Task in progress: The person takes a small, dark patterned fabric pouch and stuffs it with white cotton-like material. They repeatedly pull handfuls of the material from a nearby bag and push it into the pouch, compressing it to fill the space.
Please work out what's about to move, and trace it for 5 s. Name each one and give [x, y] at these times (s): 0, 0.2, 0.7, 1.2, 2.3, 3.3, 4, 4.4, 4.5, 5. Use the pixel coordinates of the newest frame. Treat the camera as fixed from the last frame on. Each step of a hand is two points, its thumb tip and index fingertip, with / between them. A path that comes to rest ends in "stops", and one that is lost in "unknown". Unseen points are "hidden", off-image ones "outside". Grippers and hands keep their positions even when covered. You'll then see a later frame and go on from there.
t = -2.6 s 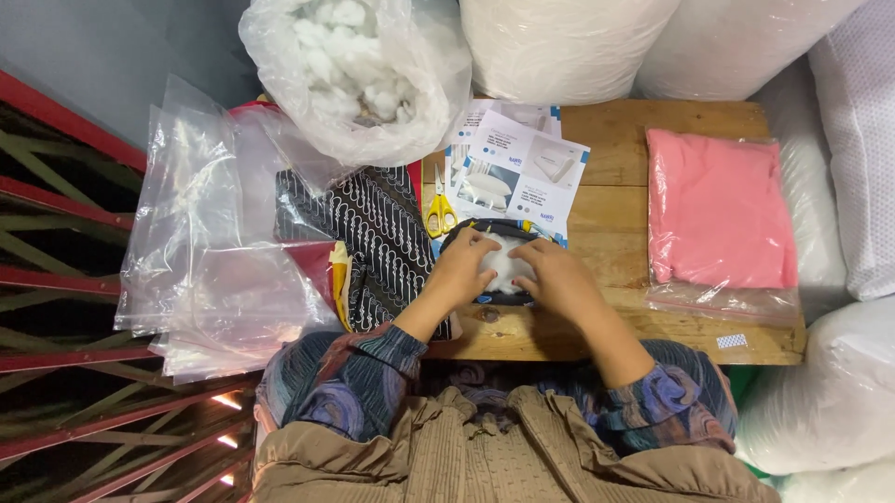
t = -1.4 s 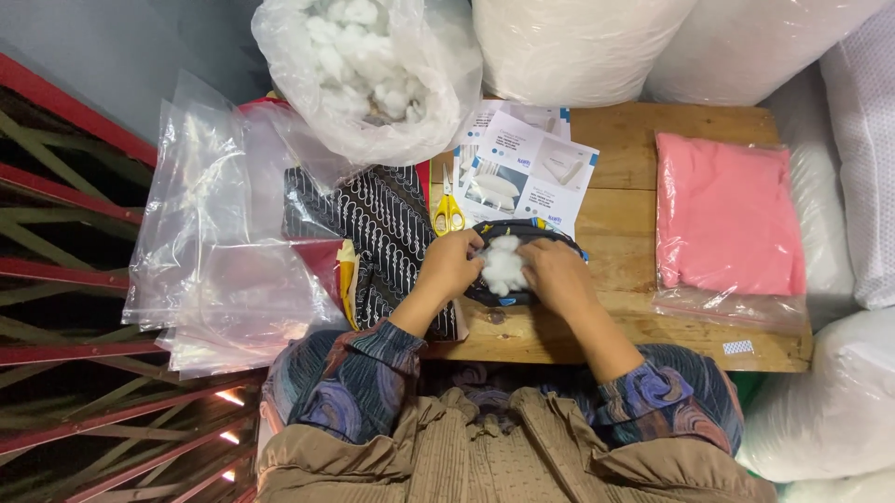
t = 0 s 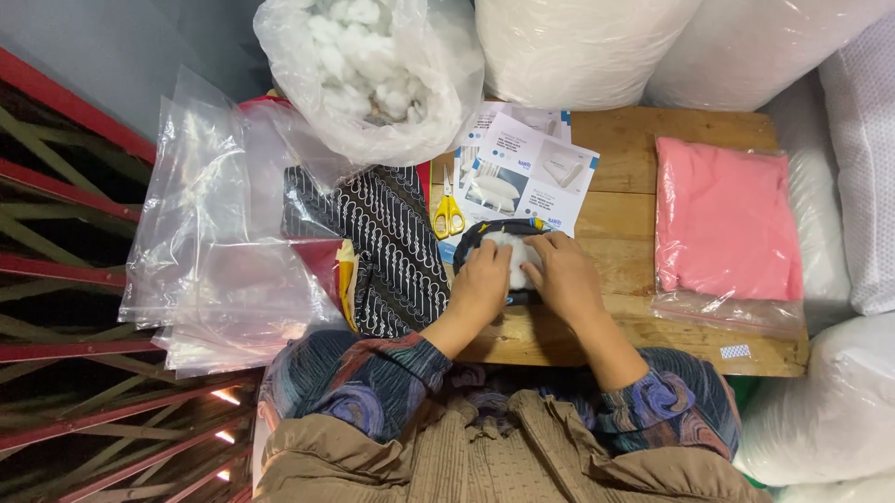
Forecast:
handful of white stuffing: hidden hidden hidden [373, 86] [516, 251] hidden hidden hidden hidden hidden
left hand: [505, 271]/[506, 251] [496, 275]/[499, 255] [424, 137]/[423, 124] [375, 117]/[370, 96] [504, 234]/[511, 224] [398, 149]/[367, 98] [509, 269]/[512, 250] [498, 281]/[501, 269] [500, 282]/[502, 269] [503, 279]/[507, 275]
right hand: [526, 267]/[527, 242] [522, 281]/[516, 260] [485, 186]/[482, 168] [390, 120]/[365, 89] [543, 261]/[538, 232] [436, 144]/[433, 98] [527, 271]/[519, 256] [525, 281]/[520, 264] [529, 276]/[522, 262] [532, 281]/[531, 269]

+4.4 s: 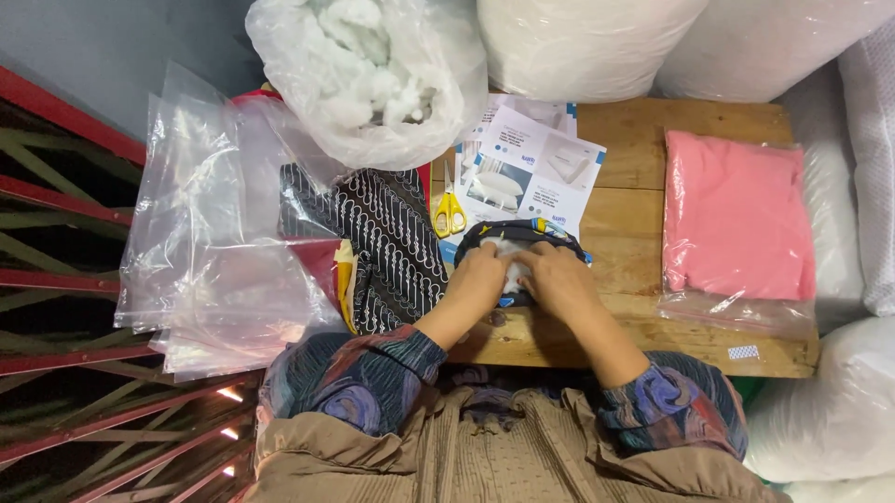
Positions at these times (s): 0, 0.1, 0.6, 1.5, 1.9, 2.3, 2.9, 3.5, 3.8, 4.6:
left hand: [496, 282]/[499, 270] [499, 283]/[501, 270] [502, 281]/[505, 277] [503, 269]/[503, 264] [504, 275]/[504, 269] [506, 249]/[508, 239] [492, 248]/[496, 240] [506, 270]/[507, 260] [468, 253]/[473, 246] [490, 260]/[490, 258]
right hand: [524, 283]/[519, 265] [529, 277]/[522, 263] [532, 283]/[531, 271] [527, 275]/[525, 250] [520, 279]/[514, 257] [537, 258]/[526, 239] [516, 262]/[509, 242] [521, 274]/[517, 254] [520, 278]/[514, 255] [524, 282]/[513, 258]

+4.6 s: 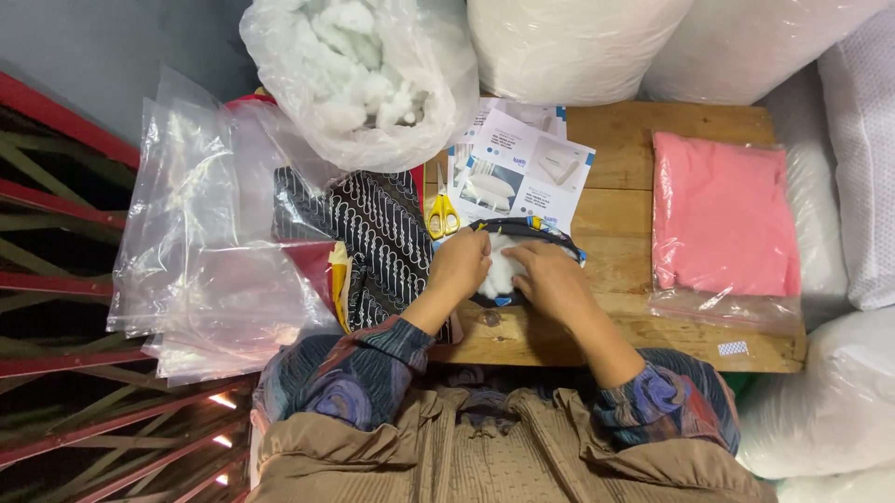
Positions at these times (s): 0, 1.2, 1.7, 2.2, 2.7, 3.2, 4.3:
wad of white stuffing: [501, 265] [515, 256] [506, 260] [501, 248] [513, 262] [516, 250] [504, 263]
left hand: [484, 258]/[483, 256] [487, 272]/[490, 273] [498, 264]/[504, 254] [531, 292]/[531, 256] [534, 297]/[524, 264] [525, 285]/[512, 247] [469, 252]/[476, 242]
right hand: [517, 279]/[505, 255] [543, 256]/[548, 247] [528, 258]/[529, 254] [543, 235]/[539, 221] [553, 229]/[547, 216] [537, 238]/[544, 222] [533, 257]/[532, 250]

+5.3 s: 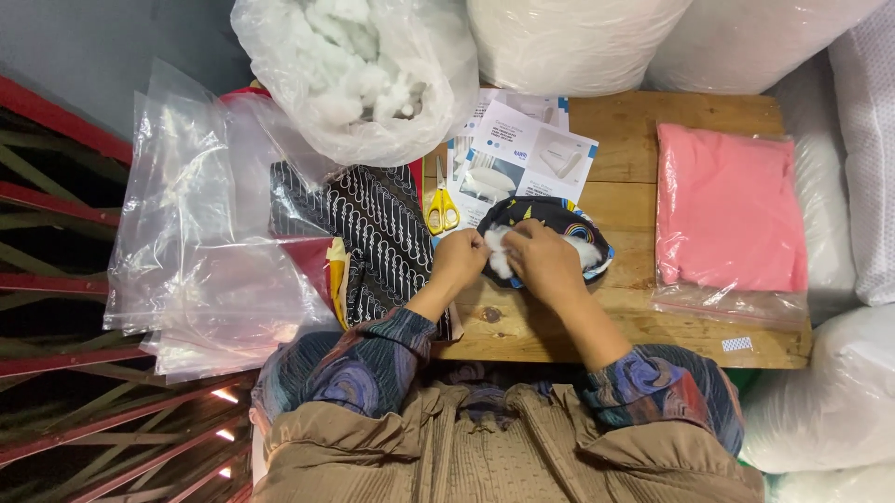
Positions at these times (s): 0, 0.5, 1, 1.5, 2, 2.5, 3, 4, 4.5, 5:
dark patterned fabric pouch: [540, 242] [526, 241] [517, 242] [515, 235] [510, 240] [506, 239] [506, 236] [503, 240] [500, 240] [494, 232]
wad of white stuffing: [531, 250] [495, 256] [517, 250] [515, 242] [514, 247] [523, 239] [514, 234] [517, 238] [520, 242] [492, 226]
left hand: [485, 249]/[484, 253] [478, 229]/[477, 222] [487, 273]/[510, 253] [485, 261]/[488, 259] [482, 262]/[488, 260] [481, 253]/[490, 246] [477, 268]/[483, 265] [501, 277]/[503, 280] [503, 263]/[512, 254] [479, 246]/[480, 245]
right hand: [511, 258]/[505, 245] [498, 265]/[490, 234] [538, 276]/[528, 258] [526, 281]/[531, 269] [550, 289]/[547, 291] [519, 286]/[512, 266] [539, 285]/[532, 254] [552, 262]/[548, 245] [548, 277]/[553, 267] [497, 246]/[492, 239]

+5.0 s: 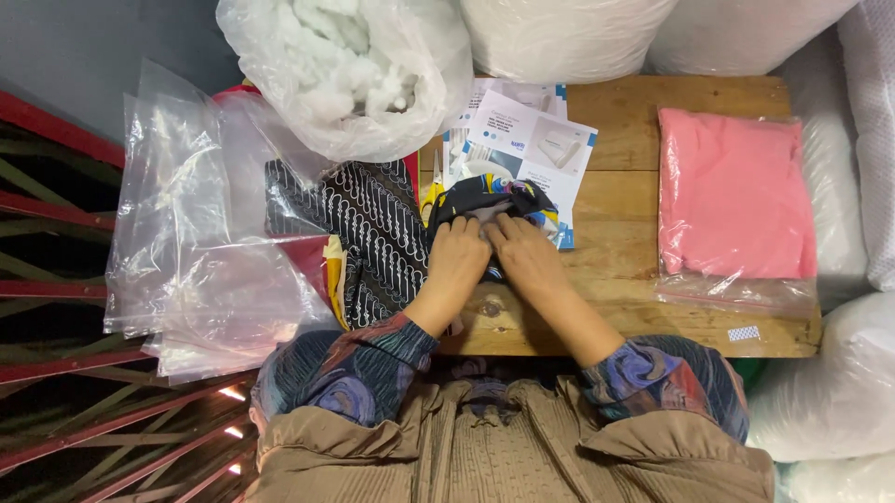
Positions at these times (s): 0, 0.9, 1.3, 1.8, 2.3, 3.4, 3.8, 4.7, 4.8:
dark patterned fabric pouch: [494, 225] [502, 228] [505, 241] [505, 241] [505, 241] [506, 230] [500, 232] [510, 229] [511, 228]
wad of white stuffing: [489, 219] [489, 238] [488, 246] [488, 246] hidden hidden hidden hidden hidden
handful of white stuffing: hidden hidden hidden [338, 78] [495, 229] [502, 241] [500, 231] [505, 247] [503, 247]
left hand: [477, 240]/[478, 239] [490, 243]/[488, 247] [358, 121]/[351, 98] [317, 91]/[313, 89] [466, 246]/[466, 230] [483, 254]/[490, 224] [479, 254]/[473, 244] [484, 254]/[494, 240] [495, 254]/[504, 236]
right hand: [495, 240]/[490, 232] [510, 247]/[506, 235] [421, 154]/[416, 136] [366, 61]/[371, 58] [540, 208]/[544, 196] [511, 257]/[509, 241] [517, 233]/[519, 210] [518, 242]/[515, 230] [512, 248]/[516, 245]

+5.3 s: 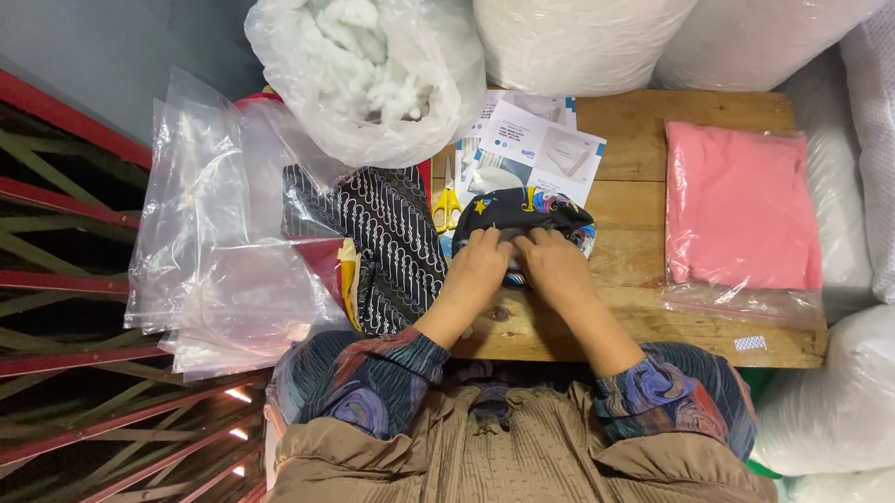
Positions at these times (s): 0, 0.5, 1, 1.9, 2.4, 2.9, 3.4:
left hand: [498, 254]/[499, 254] [500, 251]/[511, 242] [496, 250]/[501, 239] [505, 271]/[511, 255] [471, 233]/[477, 211] [547, 291]/[546, 239] [503, 224]/[508, 209]
right hand: [523, 257]/[525, 253] [538, 254]/[539, 252] [539, 254]/[535, 249] [548, 268]/[550, 258] [607, 224]/[605, 210] [576, 237]/[575, 228] [574, 217]/[572, 202]

